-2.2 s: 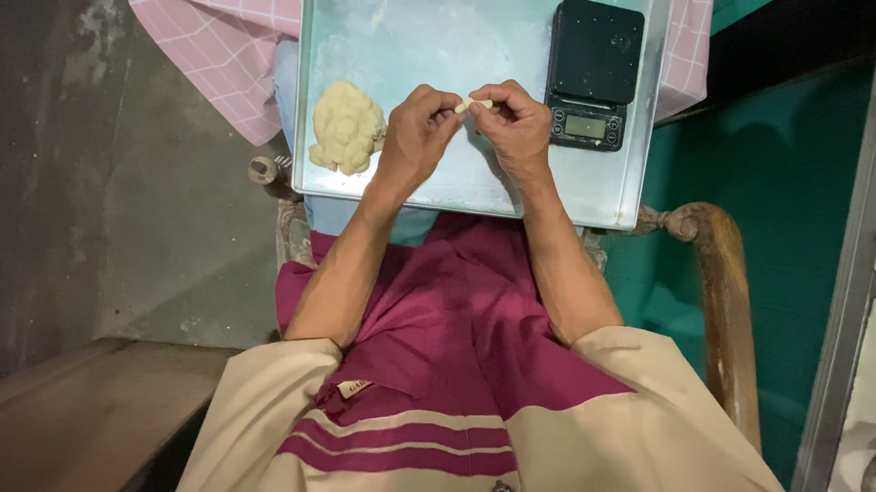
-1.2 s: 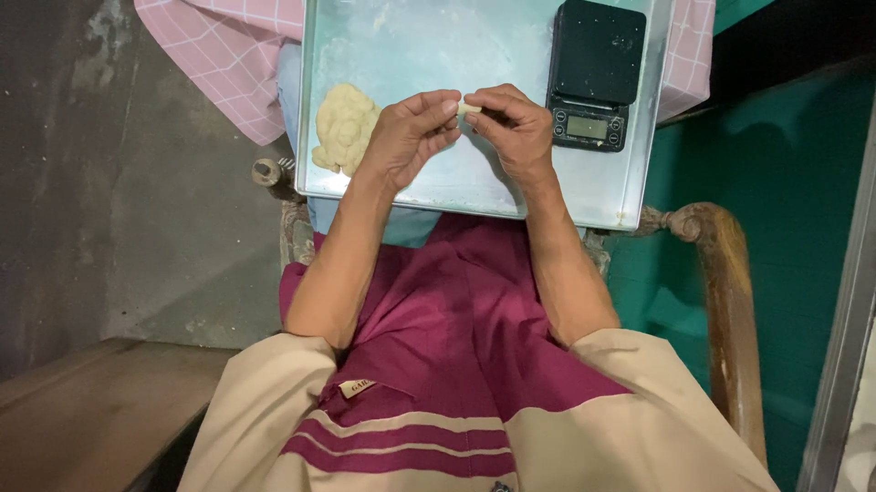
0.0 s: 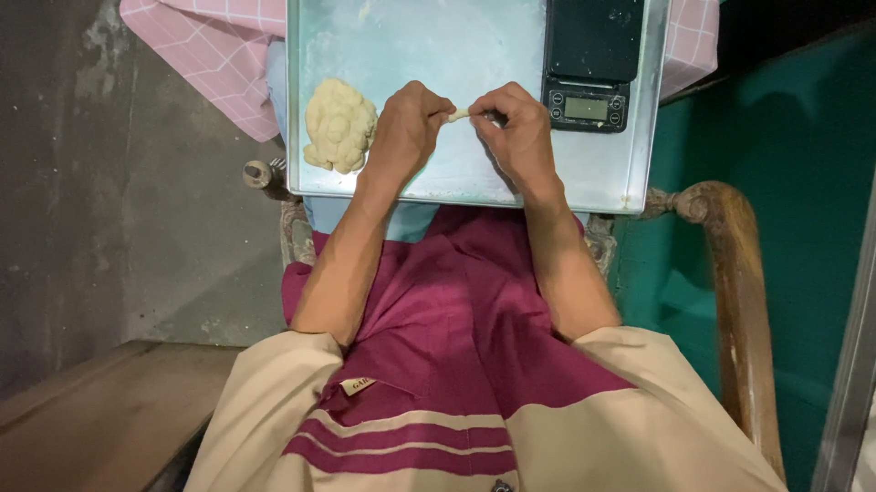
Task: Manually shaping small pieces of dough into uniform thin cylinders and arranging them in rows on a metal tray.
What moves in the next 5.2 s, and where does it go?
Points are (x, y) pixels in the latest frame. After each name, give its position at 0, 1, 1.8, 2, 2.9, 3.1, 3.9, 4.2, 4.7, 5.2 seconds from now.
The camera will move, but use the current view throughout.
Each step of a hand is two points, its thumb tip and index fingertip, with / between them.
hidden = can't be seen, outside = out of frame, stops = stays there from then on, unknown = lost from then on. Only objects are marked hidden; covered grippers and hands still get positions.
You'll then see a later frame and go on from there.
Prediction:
small dough cylinder: (458, 115) hidden hidden hidden outside stops
small dough piece: hidden hidden hidden hidden hidden hidden (427, 79) (432, 89) (426, 98) (422, 97)
left hand: (441, 112)/(451, 116) outside unknown
right hand: (475, 117)/(469, 114) (485, 106)/(481, 101) (483, 108)/(479, 95) (460, 116)/(461, 95) (382, 140)/(381, 122) (389, 136)/(385, 128) (427, 74)/(435, 69) (434, 77)/(433, 71) (425, 104)/(423, 77) (420, 104)/(425, 94)

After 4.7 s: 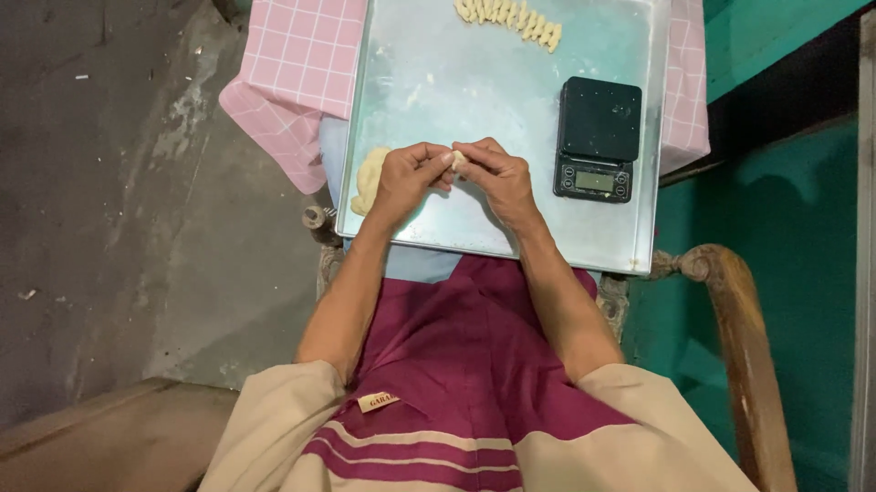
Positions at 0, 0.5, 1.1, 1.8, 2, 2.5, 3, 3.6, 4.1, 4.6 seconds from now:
small dough piece: (457, 161) (453, 161) (459, 159) (420, 164) (408, 176) (435, 178) (458, 166) (472, 167) (483, 159) (472, 172)
left hand: (452, 155)/(455, 158) (427, 147)/(436, 161) (408, 176)/(405, 182) (397, 192)/(385, 166) (394, 193)/(384, 171) (391, 183)/(383, 164) (456, 173)/(453, 160) (321, 232)/(312, 209) (432, 234)/(419, 197) (464, 176)/(461, 158)
right hand: (457, 166)/(456, 145) (452, 166)/(457, 159) (454, 166)/(458, 157) (422, 171)/(413, 158) (409, 188)/(406, 173) (437, 195)/(431, 181) (461, 171)/(467, 158) (476, 172)/(483, 160) (485, 165)/(496, 152) (477, 175)/(484, 165)

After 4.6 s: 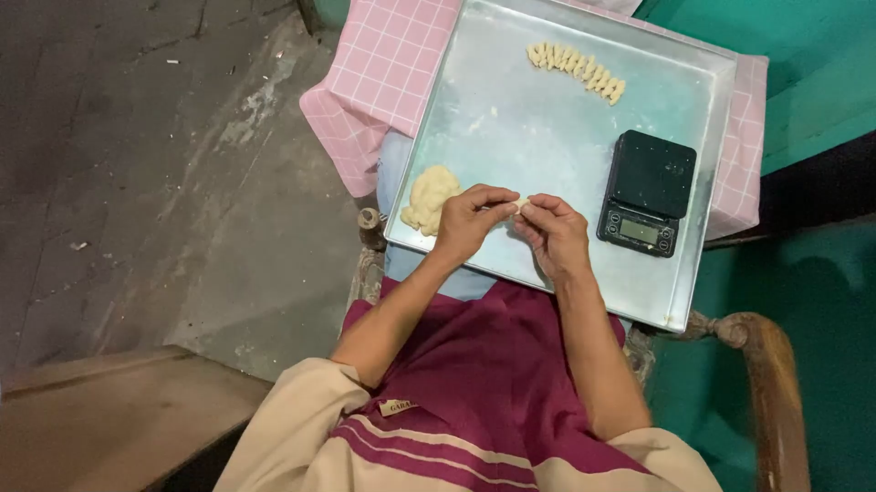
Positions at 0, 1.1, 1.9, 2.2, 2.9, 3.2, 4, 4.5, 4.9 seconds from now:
left hand: (514, 206)/(514, 189) (503, 198)/(509, 202) (510, 205)/(505, 193) (504, 200)/(502, 196) (502, 203)/(501, 197) (501, 197)/(501, 193) (501, 198)/(504, 194) (506, 190)/(539, 177) (512, 207)/(536, 205)
right hand: (525, 207)/(533, 199) (505, 206)/(514, 191) (511, 206)/(510, 196) (512, 209)/(513, 193) (514, 207)/(517, 194) (515, 204)/(516, 184) (500, 211)/(506, 187) (526, 223)/(549, 139) (512, 232)/(549, 163)

